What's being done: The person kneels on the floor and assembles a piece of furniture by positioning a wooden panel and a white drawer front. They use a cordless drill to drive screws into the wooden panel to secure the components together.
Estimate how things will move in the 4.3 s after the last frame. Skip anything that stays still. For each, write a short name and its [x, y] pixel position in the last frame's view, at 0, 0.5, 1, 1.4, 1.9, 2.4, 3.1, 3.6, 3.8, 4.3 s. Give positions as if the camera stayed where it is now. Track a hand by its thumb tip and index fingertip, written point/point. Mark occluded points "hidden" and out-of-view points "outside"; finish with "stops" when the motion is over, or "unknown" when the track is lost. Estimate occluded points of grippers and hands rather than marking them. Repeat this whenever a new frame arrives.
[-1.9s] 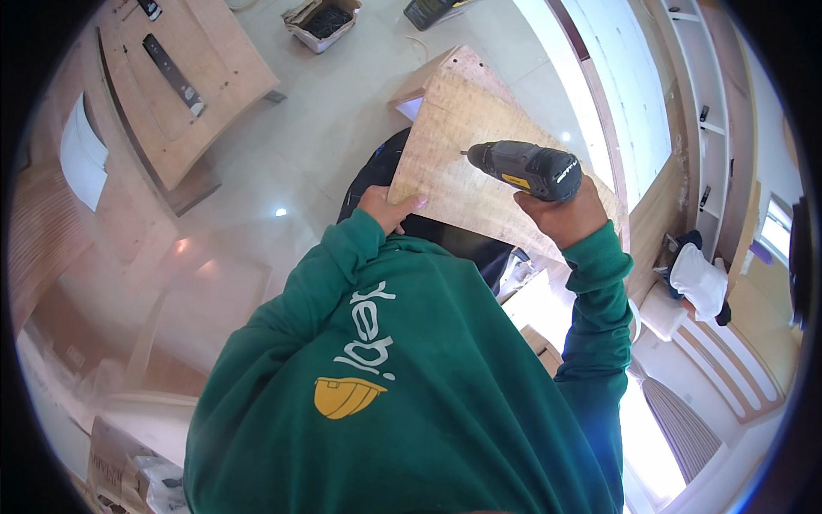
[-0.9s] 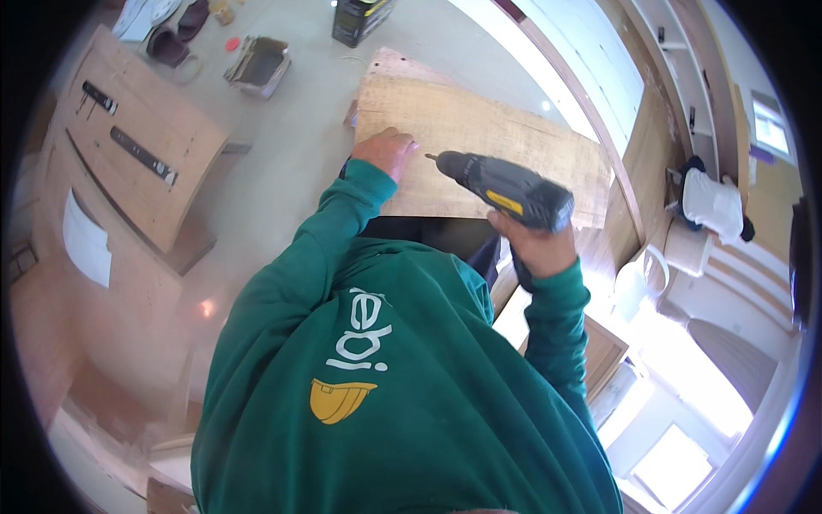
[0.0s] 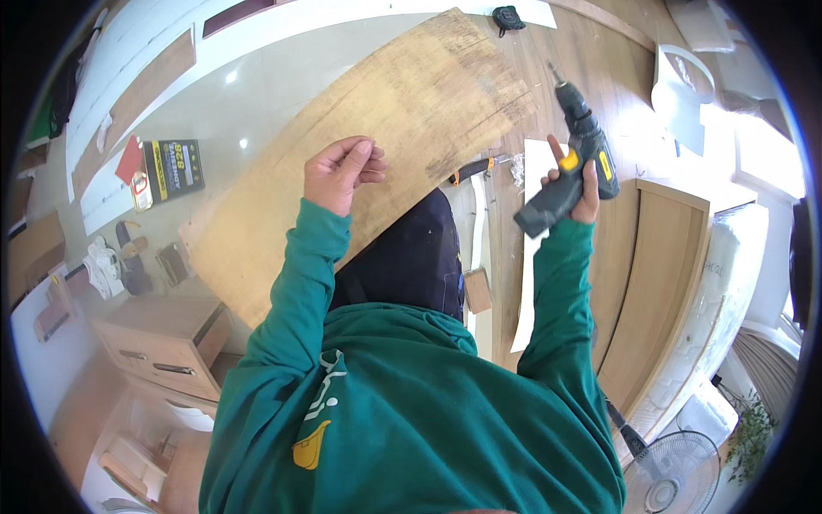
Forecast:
black and yellow cordless drill: [586, 152] [554, 119] [558, 202] [578, 272] [565, 288] [545, 304] [537, 309] [552, 308] [563, 309] [582, 309]
plywood panel with one white face: [366, 154] [366, 154] [366, 154] [366, 154] [366, 154] [366, 154] [366, 154] [366, 154] [366, 154] [363, 193]
small dark screw: hidden hidden hidden hidden hidden hidden [477, 217] [508, 219] [522, 208] [557, 206]
left hand: [362, 149]/[372, 147] [402, 123]/[405, 122] [461, 195]/[465, 188] [465, 217]/[472, 209] [458, 200]/[469, 200] [458, 199]/[472, 200] [470, 211]/[484, 220] [493, 222]/[512, 225] [476, 247]/[487, 241] [420, 236]/[433, 241]
right hand: [589, 163]/[569, 145] [557, 132]/[537, 131] [557, 212]/[541, 210] [571, 283]/[570, 266] [551, 304]/[557, 284] [525, 320]/[534, 302] [514, 322]/[523, 305] [544, 329]/[540, 299] [555, 328]/[550, 301] [574, 326]/[570, 301]

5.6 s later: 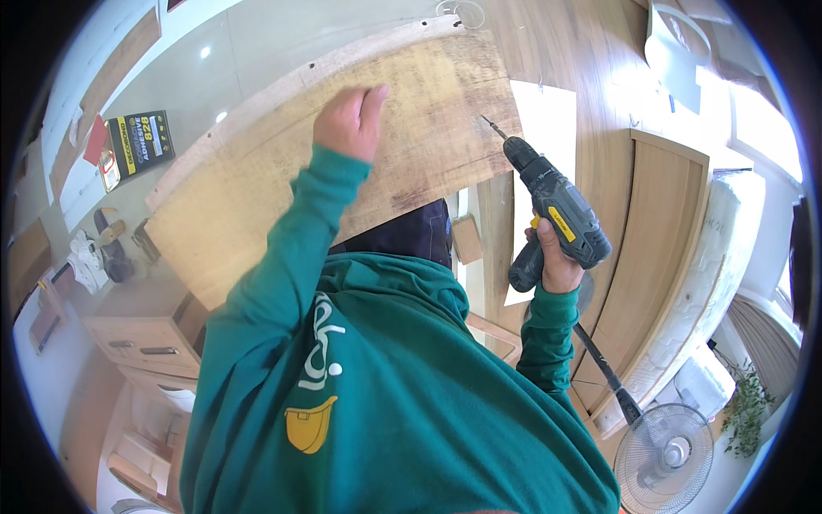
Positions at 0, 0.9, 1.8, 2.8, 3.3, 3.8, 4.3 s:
black and yellow cordless drill: [563, 209] [566, 231] [553, 228] [553, 218] [550, 199] stops
plywood panel with one white face: [344, 157] [360, 165] [361, 165] [354, 168] [350, 175] stops
small dark screw: [485, 120] [497, 144] [488, 151] [482, 148] stops
left hand: [385, 94]/[375, 104] [430, 71]/[415, 76] [431, 72]/[415, 77] [432, 71]/[419, 77] [438, 74]/[423, 81] stops
right hand: [542, 224]/[552, 206] [544, 249]/[558, 235] [533, 245]/[550, 232] [533, 236]/[549, 213] [549, 218]/[548, 177] [548, 221]/[549, 181] [545, 221]/[549, 186]

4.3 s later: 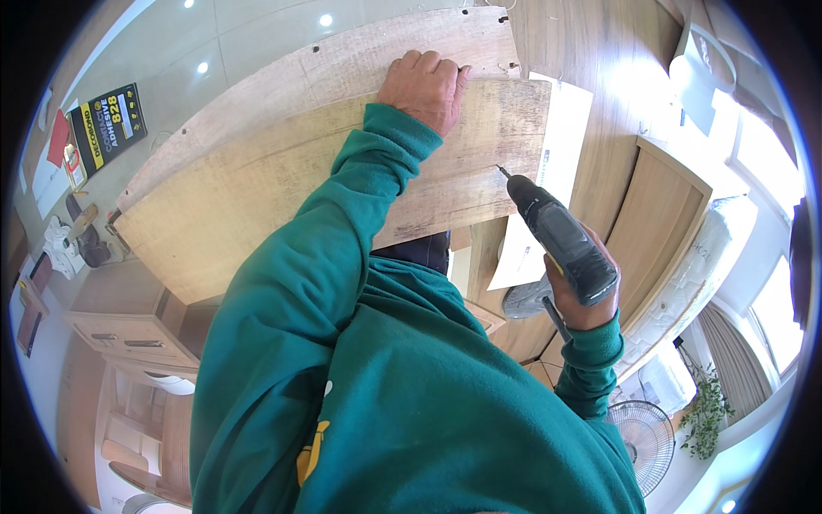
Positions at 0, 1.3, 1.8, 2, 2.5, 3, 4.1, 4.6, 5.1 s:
black and yellow cordless drill: [566, 240] [557, 246] [553, 238] [557, 236] [563, 233] [572, 241] [448, 253] hidden hidden
plywood panel with one white face: [349, 177] [352, 178] [352, 172] [349, 169] [340, 171] [340, 171] [340, 171] [293, 170] [242, 93]
left hand: [467, 74]/[446, 78] [464, 77]/[445, 82] [464, 75]/[447, 76] [460, 69]/[450, 67] [422, 55]/[430, 38] [495, 169]/[500, 148] [267, 287]/[277, 278] [206, 274]/[222, 262] [155, 329]/[168, 306]
right hand: [554, 261]/[566, 228] [551, 258]/[563, 223] [547, 251]/[559, 215] [547, 250]/[561, 213] [550, 249]/[563, 219] [552, 259]/[569, 230] [441, 260]/[462, 246] [339, 245]/[305, 234] [273, 184]/[222, 167]

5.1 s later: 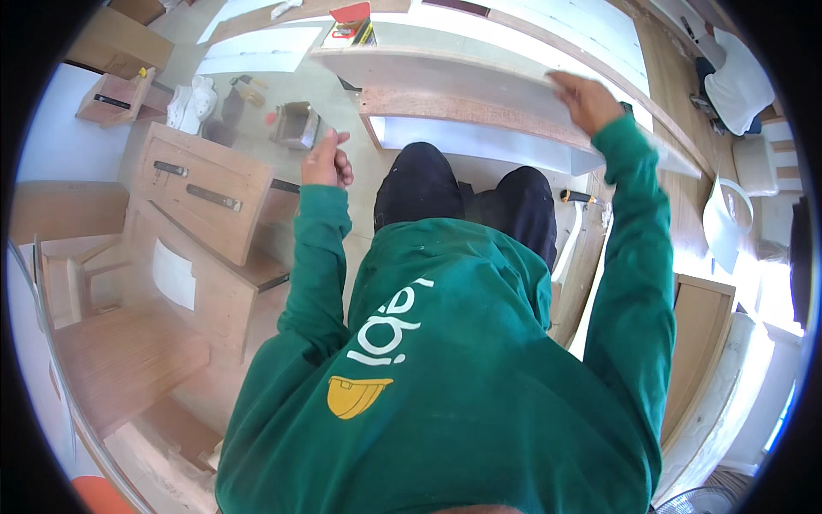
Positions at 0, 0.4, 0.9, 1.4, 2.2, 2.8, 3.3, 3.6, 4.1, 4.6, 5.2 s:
plywood panel with one white face: [501, 93] [501, 59] [503, 71] [509, 71] [505, 82] [496, 79] [494, 78] [494, 78] [510, 84] [516, 82] [516, 81]
left hand: [329, 134]/[349, 143] [350, 212]/[355, 216] [404, 189]/[405, 194] [413, 189]/[415, 193] [412, 189]/[415, 192] [413, 189]/[417, 192] [413, 188]/[416, 191] [413, 189]/[416, 192] [407, 188]/[412, 190] stops
right hand: [560, 93]/[546, 75] [549, 42]/[540, 16] [538, 46]/[535, 15] [547, 49]/[538, 23] [542, 66]/[543, 43] [547, 68]/[545, 44] [544, 68]/[545, 42] [545, 69]/[546, 44] [541, 69]/[543, 46] [554, 62]/[546, 50] [548, 61]/[542, 49]

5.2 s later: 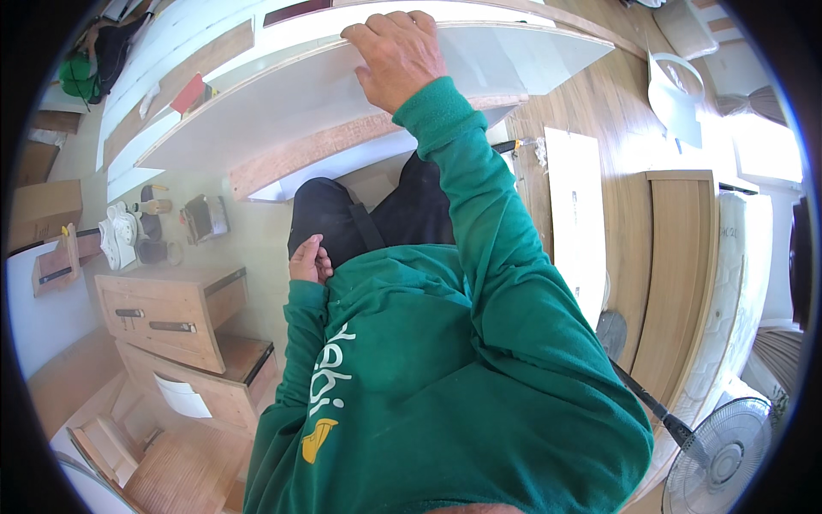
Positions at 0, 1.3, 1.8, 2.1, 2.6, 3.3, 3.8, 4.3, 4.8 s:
plywood panel with one white face: [366, 77] [384, 68] [373, 71] [368, 69] [370, 73] [349, 120] [365, 179] [372, 176] [372, 175]
left hand: [314, 239]/[320, 238] [312, 237]/[318, 235] [313, 237]/[319, 235] [312, 237]/[320, 236] [313, 237]/[320, 237] [222, 189]/[271, 169] [313, 242]/[319, 261] [331, 249]/[333, 261] [331, 247]/[333, 255]
right hand: [373, 50]/[357, 41] [374, 33]/[355, 17] [374, 41]/[354, 22] [374, 43]/[354, 25] [372, 45]/[355, 31] [389, 124]/[388, 80] [514, 220]/[520, 209] [491, 201]/[488, 184] [491, 203]/[487, 186]

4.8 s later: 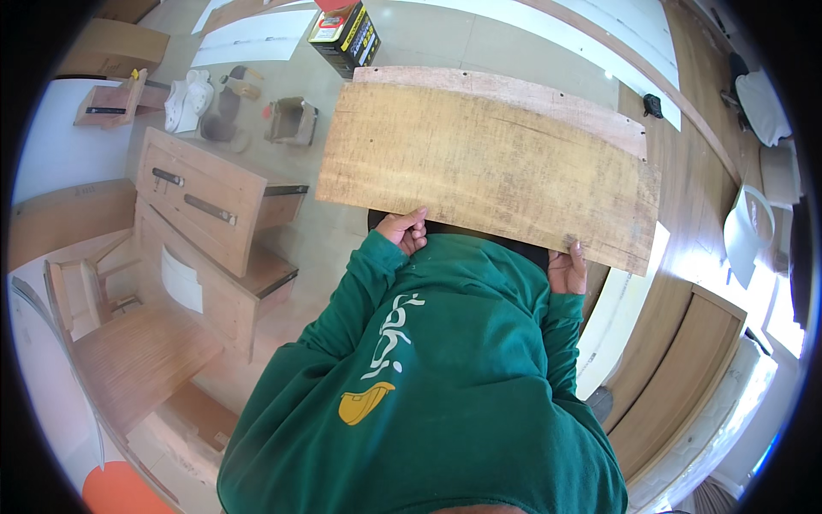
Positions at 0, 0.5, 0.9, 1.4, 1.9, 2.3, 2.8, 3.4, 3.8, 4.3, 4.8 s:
black and yellow cordless drill: hidden hidden hidden hidden hidden hidden hidden hidden [519, 333] [516, 334] [571, 324]
plywood panel with one white face: [492, 164] [492, 164] [497, 149] [518, 139] [518, 171] [531, 105] [532, 98] [524, 89] [543, 86] [522, 91] [524, 85]
left hand: [420, 209]/[418, 218] [421, 205]/[420, 213] [427, 196]/[423, 206] [423, 175]/[420, 183] [395, 206]/[393, 218] [415, 125]/[413, 135] [413, 114]/[415, 129] [432, 120]/[423, 125] [469, 53]/[456, 40] [465, 83]/[451, 69] [471, 100]/[466, 83]
right hand: [578, 244]/[580, 227] [578, 241]/[583, 223] [581, 230]/[587, 212] [581, 199]/[584, 183] [568, 239]/[566, 220] [580, 161]/[576, 150] [576, 143]/[569, 150] [580, 203]/[572, 202] [553, 337]/[560, 338] [492, 340]/[523, 340] [549, 322]/[577, 324]

